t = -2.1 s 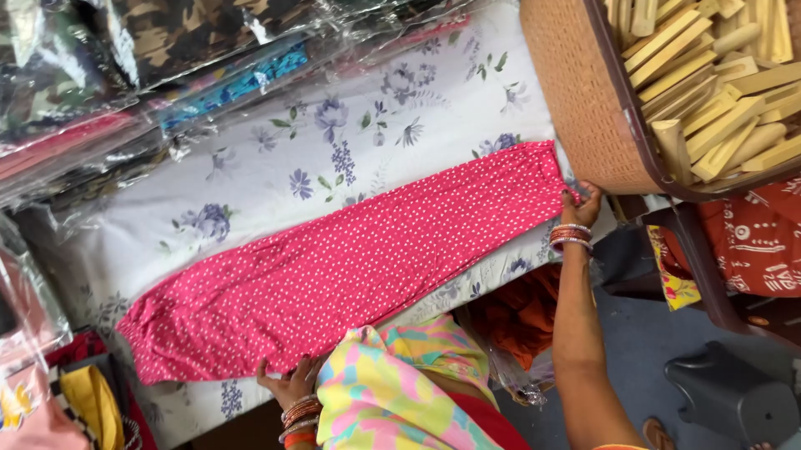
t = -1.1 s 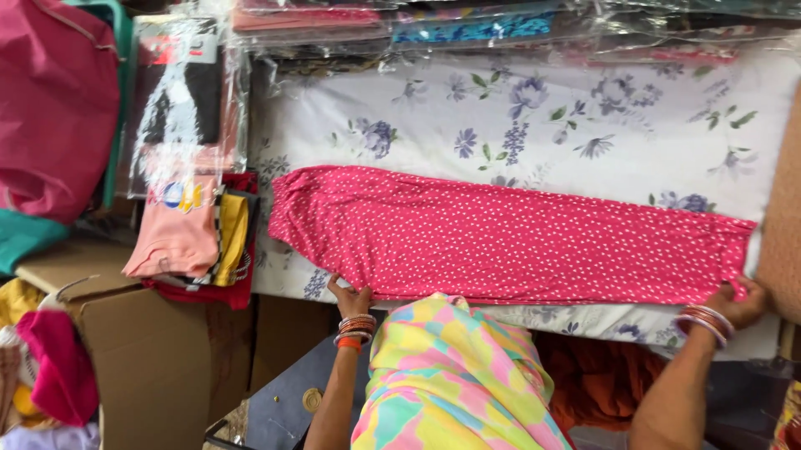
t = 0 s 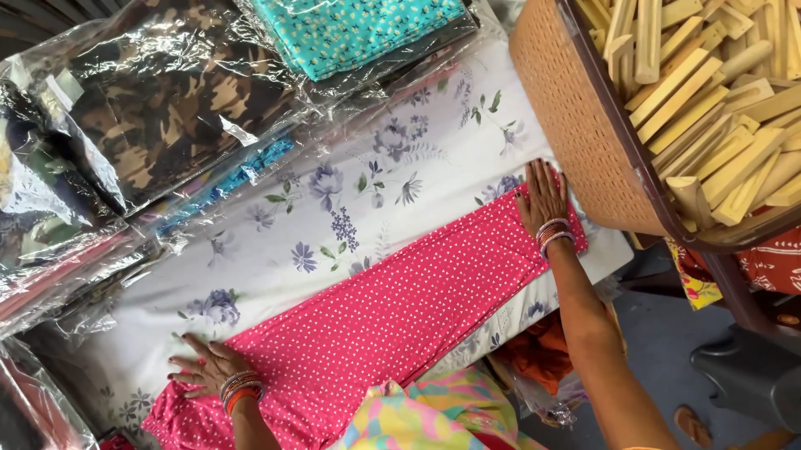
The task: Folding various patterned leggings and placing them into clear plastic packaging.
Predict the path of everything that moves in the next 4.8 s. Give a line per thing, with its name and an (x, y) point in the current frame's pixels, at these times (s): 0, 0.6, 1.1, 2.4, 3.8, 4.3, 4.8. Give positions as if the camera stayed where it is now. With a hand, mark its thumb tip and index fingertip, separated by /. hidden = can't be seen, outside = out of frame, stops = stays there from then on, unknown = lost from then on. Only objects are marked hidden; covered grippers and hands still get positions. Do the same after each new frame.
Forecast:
pink polka-dot leggings: (382, 315) (377, 312) (376, 315) (355, 314) (379, 331) (319, 300) (403, 335)
left hand: (208, 341)/(183, 335) (192, 368)/(158, 371) (197, 370)/(164, 372) (303, 417)/(276, 399) (183, 411)/(172, 412) (89, 423)/(66, 419) outside
right hand: (517, 192)/(531, 160) (537, 185)/(528, 178) (529, 189)/(523, 176) (493, 244)/(517, 216) (536, 196)/(541, 198) (570, 136)/(581, 142) (587, 263)/(587, 250)

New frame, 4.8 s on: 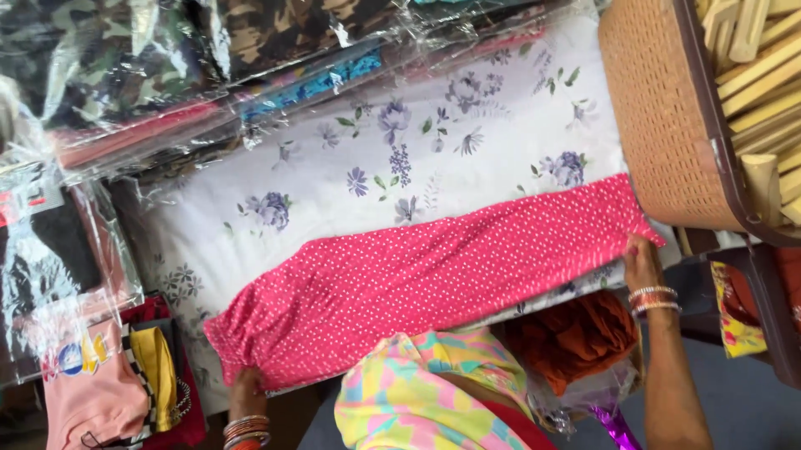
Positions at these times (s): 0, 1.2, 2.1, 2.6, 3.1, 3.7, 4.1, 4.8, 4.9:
pink polka-dot leggings: (432, 273) (433, 263) (428, 242) (426, 243) (435, 251) (421, 251) (425, 253) stops
left hand: (258, 385)/(261, 377) (325, 261)/(308, 251) (384, 275)/(367, 246) (290, 315)/(259, 303) (307, 370)/(289, 350) (293, 232)/(280, 226) (305, 244)/(296, 237) (308, 248)/(316, 245) (314, 256)/(320, 252)
right hand: (626, 249)/(629, 236) (598, 206)/(604, 193) (500, 228)/(506, 193) (578, 179)/(607, 158) (603, 225)/(626, 202) (424, 278)/(411, 256) stops

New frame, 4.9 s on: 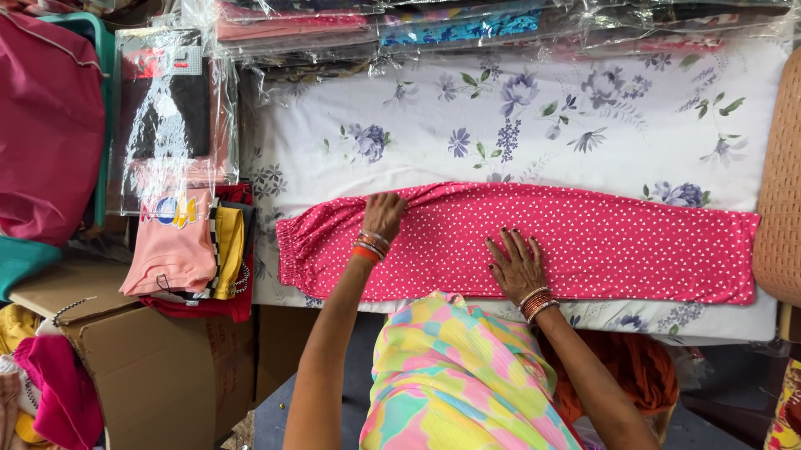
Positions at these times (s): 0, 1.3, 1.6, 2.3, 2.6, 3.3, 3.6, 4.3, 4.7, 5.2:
pink polka-dot leggings: (507, 241) (505, 243) (505, 243) (505, 243) (505, 243) (509, 239) (510, 237) (423, 240) (423, 242) (397, 235)
left hand: (394, 201)/(401, 199) (394, 202)/(365, 179) (432, 215)/(413, 181) (437, 223)/(417, 185) (442, 221)/(421, 182) (443, 213)/(423, 177) (443, 217)/(424, 180) (429, 214)/(433, 207) (528, 206)/(534, 199) (357, 188)/(361, 179)
right hand: (491, 265)/(488, 237) (413, 210)/(418, 177) (432, 214)/(425, 177) (448, 207)/(453, 176) (517, 200)/(541, 173) (704, 275)/(739, 288) (710, 262)/(729, 272) (432, 280)/(430, 261) (459, 268)/(463, 258) (480, 252)/(483, 241)

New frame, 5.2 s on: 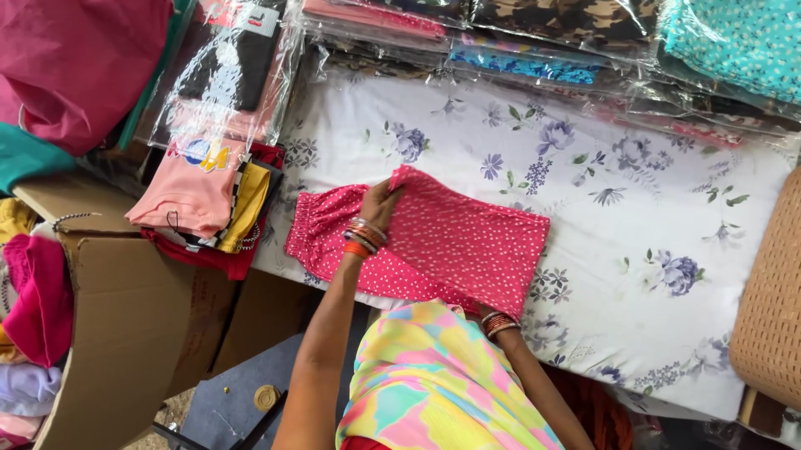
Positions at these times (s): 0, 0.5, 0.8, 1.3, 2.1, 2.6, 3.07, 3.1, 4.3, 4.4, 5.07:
pink polka-dot leggings: (419, 244) (417, 249) (429, 252) (450, 255) (449, 258) (449, 258) (449, 258) (449, 258) (438, 261) (438, 264) (369, 241)
left hand: (401, 187)/(406, 181) (379, 223)/(378, 207) (399, 231)/(400, 210) (433, 261)/(412, 209) (439, 249)/(433, 218) (480, 275)/(477, 235) (446, 230)/(443, 203) (447, 229)/(444, 203) (456, 248)/(449, 224) (448, 247)/(447, 228) (410, 299)/(420, 284)
right hand: (482, 288)/(487, 279) (501, 297)/(511, 284) (512, 299)/(527, 284) (521, 306)/(539, 287) (506, 352)/(504, 335) (475, 268)/(482, 242) (558, 242)/(594, 229) (559, 242)/(595, 229) (552, 288)/(571, 288) (550, 285)/(563, 279) (342, 238)/(356, 211)

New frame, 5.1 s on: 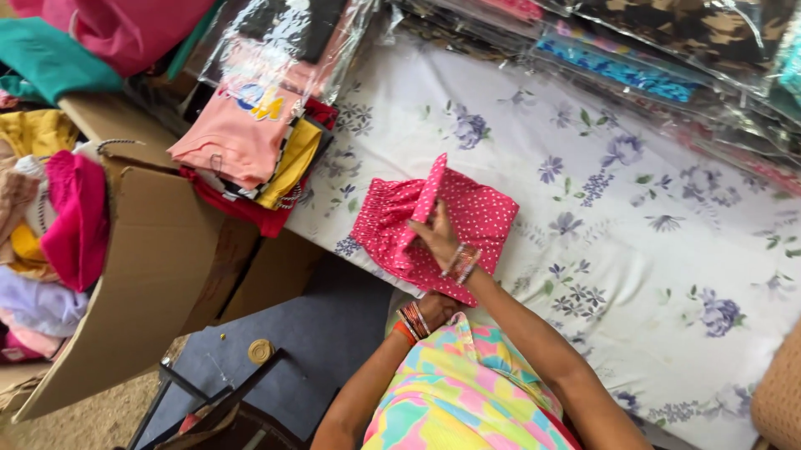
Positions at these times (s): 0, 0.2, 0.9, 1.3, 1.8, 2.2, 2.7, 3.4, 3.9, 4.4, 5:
pink polka-dot leggings: (441, 231) (430, 225) (421, 216) (426, 219) (527, 260) (533, 264) (548, 256) stops
left hand: (455, 296)/(467, 283) (448, 305)/(453, 294) (474, 288)/(480, 251) (461, 276)/(481, 260) (555, 317)/(569, 299) (496, 250)/(485, 219) (474, 243)/(486, 222) (505, 232)/(511, 205) (501, 221)/(508, 195) (516, 245)/(520, 194) (510, 262)/(546, 198)
right hand: (410, 222)/(425, 196) (374, 222)/(396, 191) (494, 188)/(503, 179) (493, 187)/(496, 177) (612, 243)/(626, 233) (563, 293)/(594, 268) (553, 299)/(576, 276) (575, 245)/(605, 229) (567, 271)/(597, 252) (546, 337)/(581, 333) (492, 436)/(509, 444)

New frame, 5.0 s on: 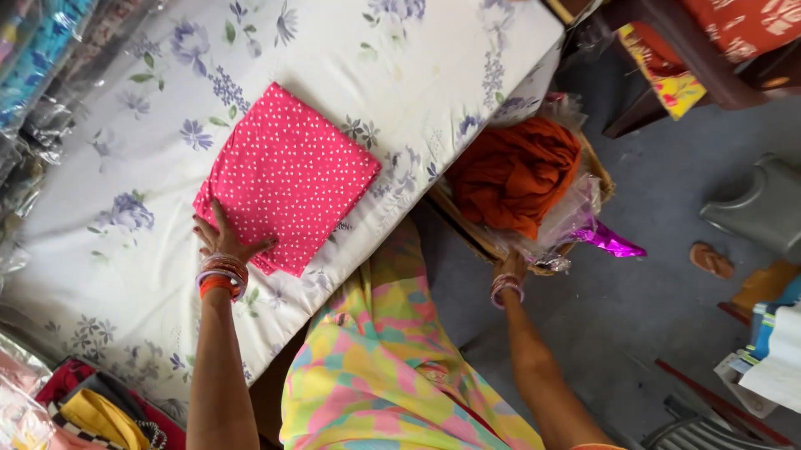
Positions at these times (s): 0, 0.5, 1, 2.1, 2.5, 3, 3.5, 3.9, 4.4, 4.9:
pink polka-dot leggings: (288, 177) (288, 177) (288, 177) (288, 177) (288, 177) (288, 177) (288, 177) (276, 202) (272, 195) (311, 125)
clear plastic bag: hidden hidden (535, 228) (372, 346) (228, 338) (201, 274) (190, 314) (194, 324) (235, 334) (235, 334)
left hand: (277, 245)/(208, 198) (286, 246)/(216, 202) (283, 242)/(214, 197) (333, 306)/(331, 267) (139, 327)/(121, 308) (97, 269)/(70, 262) (99, 273)/(105, 264) (188, 228)/(177, 222) (237, 227)/(226, 232) (305, 205)/(310, 219)
right hand: (485, 256)/(497, 238) (498, 235)/(503, 228) (507, 214)/(504, 218) (360, 319)/(324, 302) (237, 227)/(216, 233) (233, 187)/(212, 161) (298, 164)/(296, 134) (339, 192)/(356, 169) (282, 183)/(291, 139) (341, 80)/(359, 53)

